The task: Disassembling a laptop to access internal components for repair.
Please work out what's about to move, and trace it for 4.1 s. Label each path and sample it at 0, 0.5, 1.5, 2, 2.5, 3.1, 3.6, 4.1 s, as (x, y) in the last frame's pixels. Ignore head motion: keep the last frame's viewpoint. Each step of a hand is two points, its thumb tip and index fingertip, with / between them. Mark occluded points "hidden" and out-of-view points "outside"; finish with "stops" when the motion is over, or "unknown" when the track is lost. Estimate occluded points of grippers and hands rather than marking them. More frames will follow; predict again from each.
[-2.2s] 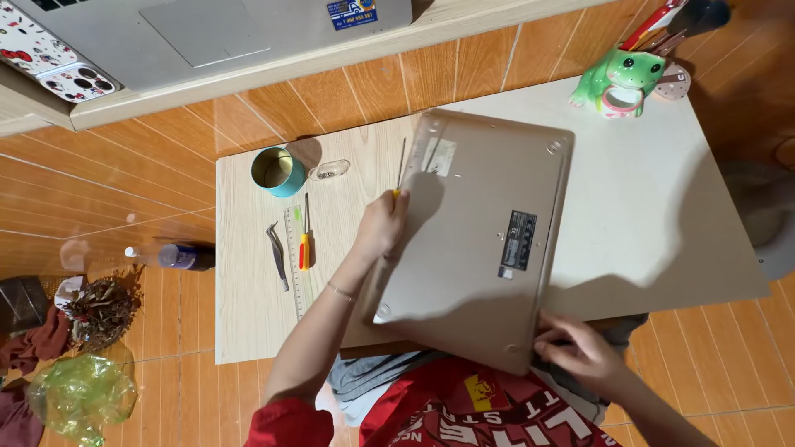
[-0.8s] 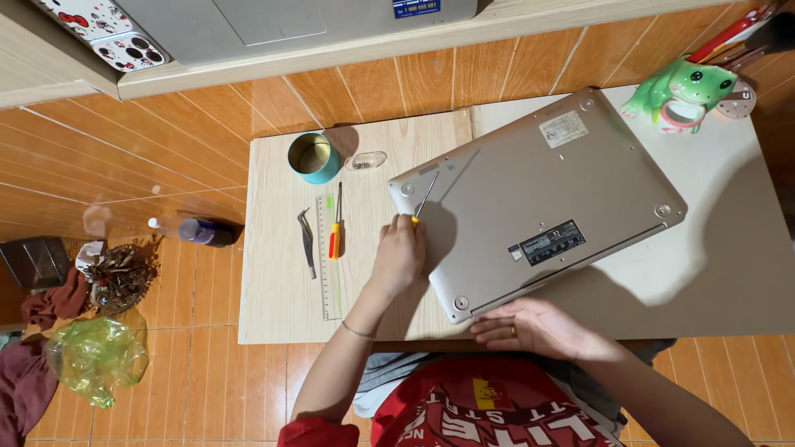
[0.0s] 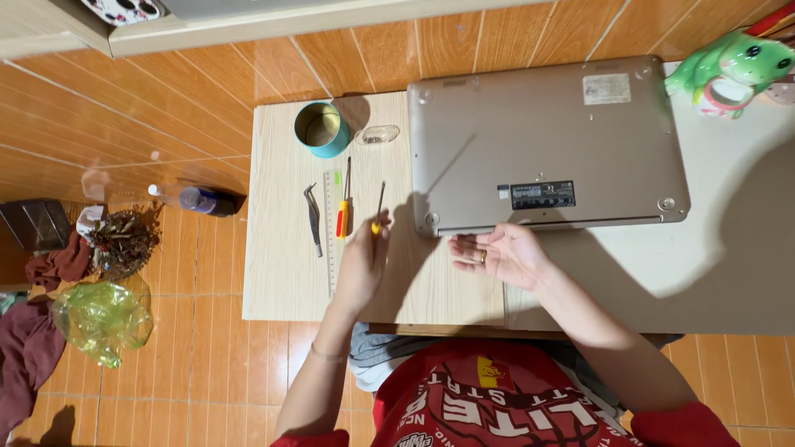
silver laptop: (547, 149) (530, 143) stops
laptop bottom cover: (547, 147) (529, 141) stops
yellow and blue screwdriver: (376, 226) (409, 280) (408, 271) (412, 274) (413, 273) (413, 272) (394, 241) (403, 279)
left hand: (387, 230)/(382, 212) (413, 286)/(410, 266) (406, 275)/(415, 268) (407, 280)/(420, 271) (410, 278)/(419, 271) (411, 276)/(415, 263) (394, 252)/(400, 235) (407, 277)/(405, 269)
right hand: (486, 234)/(454, 235) (478, 178)/(473, 157) (456, 129)/(461, 86) stops

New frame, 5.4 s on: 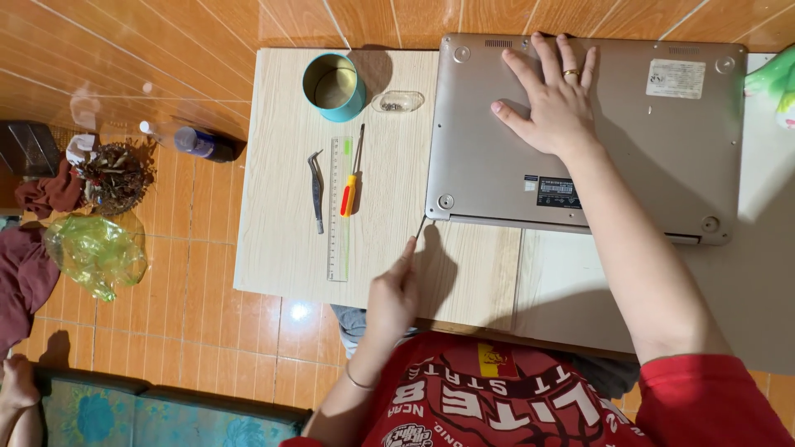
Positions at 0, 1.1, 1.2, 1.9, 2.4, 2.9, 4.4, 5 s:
yellow and blue screwdriver: (409, 252) (392, 250) (397, 249) (378, 249) (428, 251) (369, 236) (388, 184) (391, 211)
left hand: (409, 275)/(413, 241) (394, 255)/(402, 237) (401, 254)/(403, 239) (394, 245)/(400, 231) (438, 235)/(435, 228) (385, 222)/(385, 216) (385, 207)/(383, 172) (440, 210)/(430, 184)
right hand: (494, 108)/(506, 55) (492, 109)/(506, 54) (491, 108)/(506, 54) (493, 108)/(509, 52) (495, 107)/(510, 52) (492, 106)/(510, 50) (534, 105)/(546, 80) (715, 217)/(720, 214)

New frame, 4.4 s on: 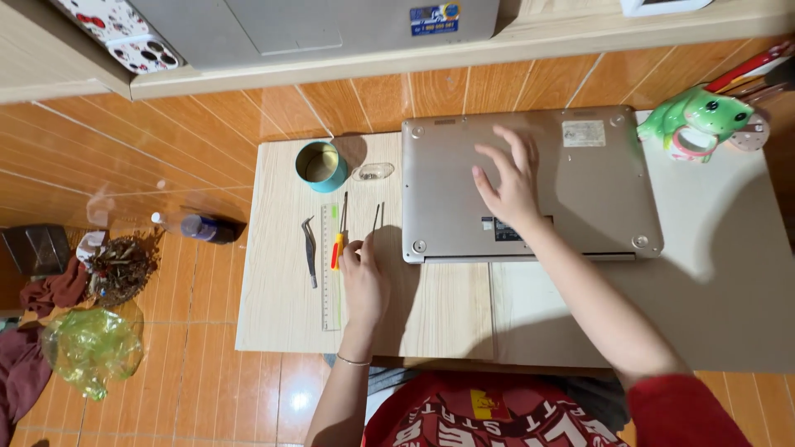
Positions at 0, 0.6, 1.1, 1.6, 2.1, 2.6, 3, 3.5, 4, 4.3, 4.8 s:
laptop bottom cover: (528, 183) (524, 192) (526, 194) (533, 185) (551, 158) (558, 182) (559, 172) (385, 82) (273, 96) (257, 97) (255, 92)
left hand: (372, 265)/(367, 236) (418, 260)/(406, 240) (427, 264)/(409, 240) (393, 257)/(404, 230) (362, 188)/(358, 176) (368, 188)/(346, 197) (408, 190)/(390, 175) (204, 90)/(209, 82) (120, 107)/(137, 101) (111, 108)/(136, 101) (109, 105)/(138, 100)
right hand: (475, 169)/(480, 151) (648, 240)/(653, 238) (640, 237)/(656, 235) (676, 231)/(678, 219) (744, 185)/(771, 156) (724, 187)/(775, 160) (664, 205)/(764, 172) (577, 226)/(644, 178) (629, 229)/(673, 211) (512, 268)/(515, 244) (513, 266)/(526, 247)

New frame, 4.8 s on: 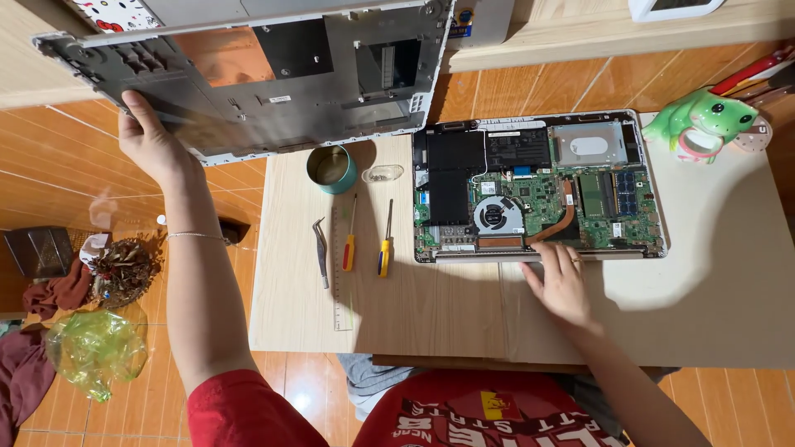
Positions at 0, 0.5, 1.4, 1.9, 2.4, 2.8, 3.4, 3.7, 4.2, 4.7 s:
silver laptop: (537, 189) (542, 216) (544, 229) stops
laptop bottom cover: (267, 84) (310, 79) (349, 87) (356, 86) (358, 86) (350, 77) stops
left hand: (124, 97)/(152, 91) (178, 83)/(202, 83) (228, 90)/(249, 90) (242, 94)/(255, 105) (251, 100)/(231, 105) (423, 176)/(424, 161) (442, 178)/(439, 162) stops
right hand: (521, 263)/(536, 244) (535, 295)/(544, 283) (547, 301)/(552, 300) (547, 300)/(552, 300) (548, 299)/(554, 300) (513, 188)/(510, 178) (489, 173)/(484, 167) stops

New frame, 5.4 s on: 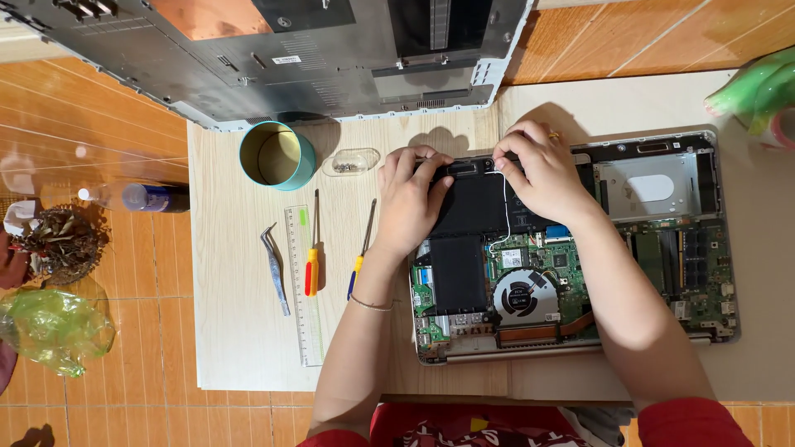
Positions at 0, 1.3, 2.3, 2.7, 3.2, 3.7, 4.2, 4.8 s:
left hand: (448, 181)/(448, 161) (449, 180)/(453, 160) (442, 184)/(458, 161) (448, 181)/(453, 155) (449, 180)/(458, 157) (449, 180)/(459, 167) (447, 178)/(450, 164) (433, 172)/(439, 158)
right hand: (496, 165)/(500, 159) (504, 178)/(498, 168) (502, 171)/(498, 164) (505, 166)/(501, 162) (526, 186)/(512, 159) (522, 173)/(506, 154) (502, 170)/(499, 161) (500, 174)/(501, 166)

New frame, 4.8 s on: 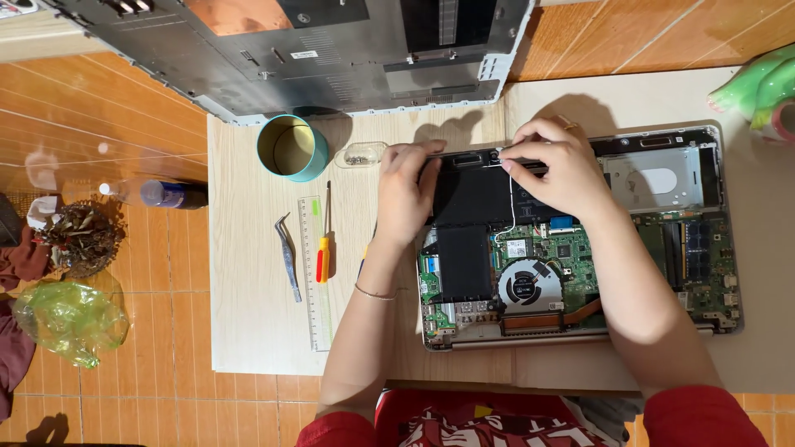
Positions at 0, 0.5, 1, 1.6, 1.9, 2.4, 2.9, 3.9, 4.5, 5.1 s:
black laptop speaker module: (466, 160) (462, 161) (461, 159) (468, 158) (477, 187) (508, 208) (502, 211) (502, 206) (504, 196) (503, 196)
left hand: (438, 164)/(444, 150) (421, 165)/(422, 156) (417, 161)/(418, 158) (433, 174)/(435, 161) (457, 214)/(464, 191) (474, 264)/(491, 251) (477, 256)/(488, 247) (478, 212)/(484, 195) (510, 246)/(510, 233) (504, 247)/(504, 238)
right hand: (503, 167)/(505, 159) (487, 174)/(486, 155) (492, 163)/(491, 147) (491, 169)/(492, 141) (499, 177)/(497, 156) (516, 161)/(501, 146) (483, 175)/(475, 164) (530, 205)/(522, 199) (518, 236)/(507, 232) (517, 245)/(511, 233)

